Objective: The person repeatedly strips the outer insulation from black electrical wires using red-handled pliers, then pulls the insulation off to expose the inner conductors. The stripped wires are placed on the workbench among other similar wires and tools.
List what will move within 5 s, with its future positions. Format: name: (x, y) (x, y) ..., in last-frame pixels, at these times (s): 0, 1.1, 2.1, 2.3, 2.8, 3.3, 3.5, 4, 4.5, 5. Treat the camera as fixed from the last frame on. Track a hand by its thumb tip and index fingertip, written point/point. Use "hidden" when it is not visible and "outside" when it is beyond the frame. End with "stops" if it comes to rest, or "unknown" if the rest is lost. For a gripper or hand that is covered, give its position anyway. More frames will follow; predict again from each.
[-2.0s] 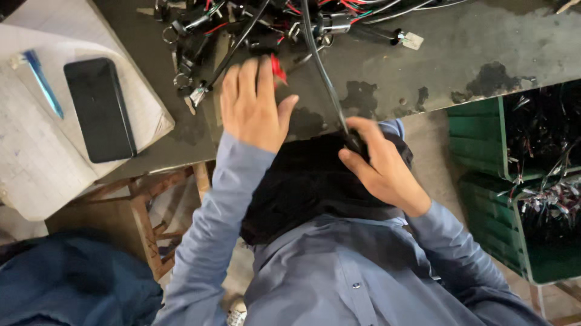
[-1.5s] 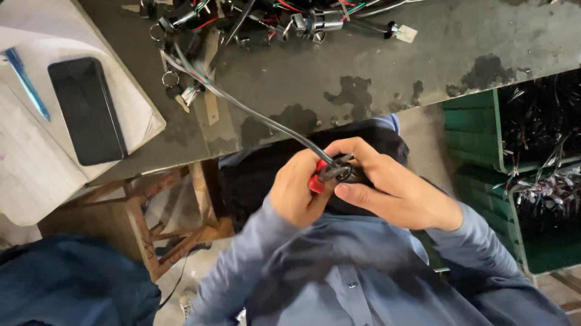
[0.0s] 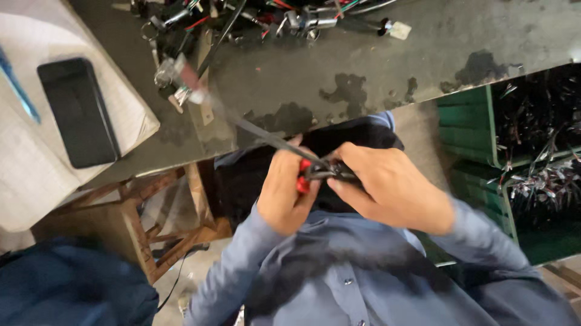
red-handled long-nose pliers: (309, 174) (263, 62) (263, 62) (263, 62) (263, 62) (263, 62) (263, 62) (263, 62) (270, 106) (321, 163)
black sleeved cable with ignition switch: hidden (363, 45) (363, 130) (272, 126) (246, 119) (257, 108) (238, 124) (254, 120) (313, 77) (274, 122)
left hand: (314, 182)/(309, 163) (385, 66)/outside (323, 163)/(328, 172) (275, 165)/(294, 172) (311, 162)/(293, 139) (299, 164)/(290, 144) (316, 169)/(309, 144) (318, 166)/(323, 158) (273, 119)/(259, 102) (328, 170)/(324, 155)
right hand: (330, 184)/(334, 165) (356, 140)/(349, 107) (391, 121)/(372, 121) (308, 192)/(302, 177) (314, 170)/(309, 149) (307, 177)/(302, 150) (314, 174)/(311, 153) (324, 172)/(326, 170) (342, 147)/(341, 124) (341, 176)/(322, 144)

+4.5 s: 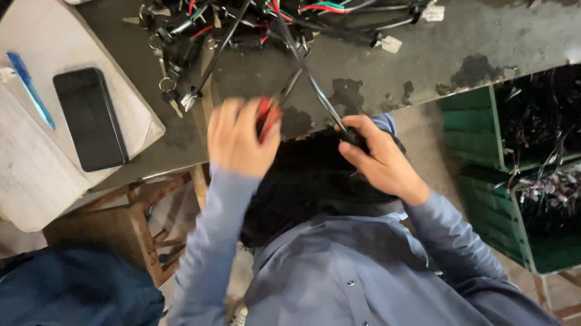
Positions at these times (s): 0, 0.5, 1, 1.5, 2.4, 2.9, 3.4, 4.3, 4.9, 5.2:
red-handled long-nose pliers: (271, 111) (321, 167) (307, 178) (307, 176) (316, 179) (294, 126) (291, 70) stops
black sleeved cable with ignition switch: (313, 83) (274, 127) (269, 115) (264, 114) (257, 173) hidden hidden hidden hidden hidden
black sleeved cable with ignition switch: hidden hidden hidden hidden hidden hidden hidden (330, 168) (235, 160) (243, 141)
left hand: (274, 124)/(260, 107) (328, 174)/(324, 158) (308, 193)/(303, 174) (312, 184)/(303, 177) (322, 169)/(312, 160) (296, 139)/(289, 126) unknown
right hand: (342, 150)/(341, 129) (340, 179)/(322, 148) (328, 171)/(321, 146) (322, 165)/(316, 147) (341, 204)/(342, 185) (536, 49)/(543, 34) (351, 155)/(368, 121) (352, 117)/(338, 128) (310, 185)/(303, 168) (309, 188)/(307, 168)

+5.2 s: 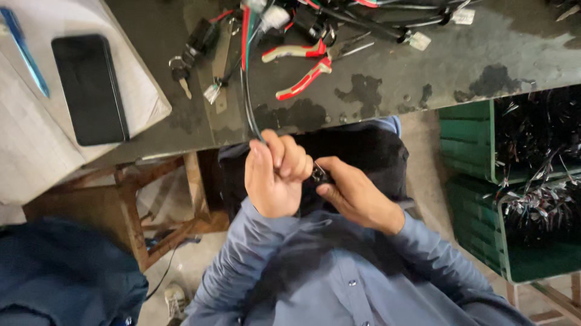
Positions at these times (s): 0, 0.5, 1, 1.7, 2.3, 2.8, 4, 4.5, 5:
red-handled long-nose pliers: (313, 62) (313, 62) (313, 62) (313, 62) (299, 168) (313, 172) (323, 175) (303, 124) (306, 53)
black sleeved cable with ignition switch: (256, 131) (278, 120) (311, 107) (286, 119) (362, 88) (302, 106) (277, 161) hidden hidden
left hand: (253, 148)/(279, 166) (312, 158)/(304, 144) (316, 168)/(305, 153) (330, 181)/(336, 170) (313, 174)/(309, 161) (323, 182)/(319, 164) (333, 163)/(327, 153) (325, 140)/(301, 119) outside
right hand: (317, 187)/(316, 166) (324, 176)/(321, 160) (318, 182)/(316, 156) (337, 186)/(337, 182) (363, 167)/(363, 145) (342, 171)/(336, 139) (351, 211)/(355, 190) (500, 119)/(529, 98) (372, 147)/(389, 120)

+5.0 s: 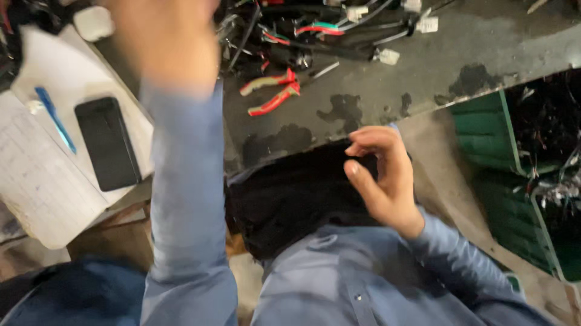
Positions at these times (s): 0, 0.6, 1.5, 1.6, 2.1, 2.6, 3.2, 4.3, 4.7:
black sleeved cable with ignition switch: hidden (338, 178) (260, 172) (285, 157) (286, 184) (316, 175) (230, 142) (234, 183) (237, 163)
left hand: outside (328, 191)/(329, 191) (245, 193)/(270, 202) (276, 176)/(292, 193) (278, 211)/(295, 220) (310, 183)/(315, 187) (263, 167)/(272, 157) (301, 177)/(297, 166) (309, 190)/(310, 175)
right hand: (347, 165)/(359, 139) (347, 146)/(342, 150) (312, 204)/(303, 195) (309, 204)/(306, 184) (314, 180)/(310, 189) (379, 124)/(333, 149) (302, 193)/(301, 175) (315, 187)/(316, 172) (315, 192)/(320, 178)

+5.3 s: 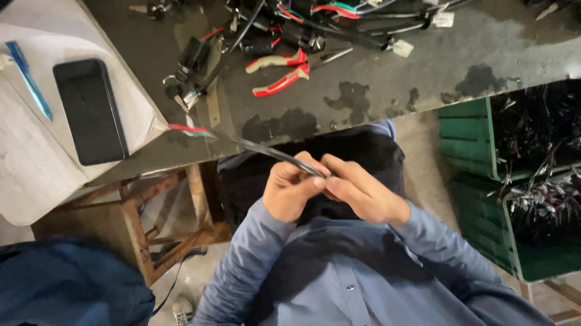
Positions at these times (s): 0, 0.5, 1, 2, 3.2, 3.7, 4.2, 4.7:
red-handled long-nose pliers: (292, 68) (298, 154) (321, 166) (314, 176) (315, 177) (302, 75) stops
black sleeved cable with ignition switch: (263, 149) (319, 82) (274, 118) (275, 111) (271, 121) hidden hidden hidden
black sleeved cable with ignition switch: hidden hidden hidden hidden hidden hidden (237, 84) (271, 62)
black cable with clip and white connector: (236, 43) (236, 43) (236, 43) (236, 43) (236, 43) (280, 56) (322, 69) (363, 81)
left hand: (321, 178)/(324, 170) (307, 167)/(297, 151) (328, 176)/(324, 160) (321, 187)/(312, 175) (322, 183)/(312, 171) (286, 65)/(255, 30) (235, 99)/(234, 82) (270, 54)/(266, 42)
right hand: (328, 180)/(328, 183) (356, 163)/(354, 143) (339, 174)/(330, 143) (334, 166)/(330, 146) (330, 166)/(337, 151) (392, 79)/(413, 50) (300, 73)/(309, 16) (331, 119)/(329, 98)

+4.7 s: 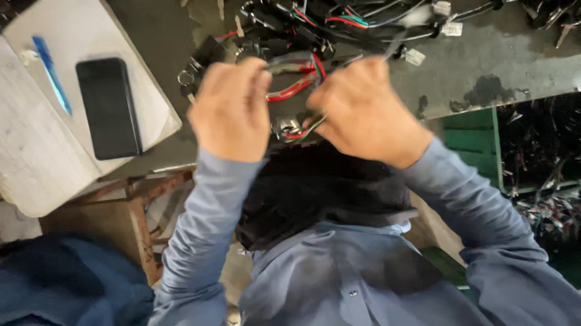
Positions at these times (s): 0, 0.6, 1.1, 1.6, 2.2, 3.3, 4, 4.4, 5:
red-handled long-nose pliers: (300, 80) (300, 80) (300, 80) (300, 80) (300, 80) (300, 80) (300, 80) (294, 182) (247, 90)
black sleeved cable with ignition switch: (268, 69) (281, 147) (266, 175) (348, 160) (236, 163) (285, 106) (296, 108) (303, 88) (273, 103)
black cable with clip and white connector: (354, 86) (401, 84) hidden hidden hidden hidden hidden hidden hidden
left hand: (267, 61)/(263, 50) (248, 124)/(213, 74) (275, 194)/(258, 166) (331, 197)/(329, 173) (243, 175)/(267, 183) (330, 181)/(334, 158) (336, 165)/(323, 124) (302, 179)/(297, 171) (278, 108)/(306, 93)
right hand: (326, 124)/(323, 104) (299, 178)/(304, 164) (310, 209)/(308, 203) (398, 117)/(368, 132) (307, 197)/(306, 181) (323, 177)/(318, 158) (362, 170)/(350, 163) (350, 166)/(346, 142) (330, 183)/(326, 161)

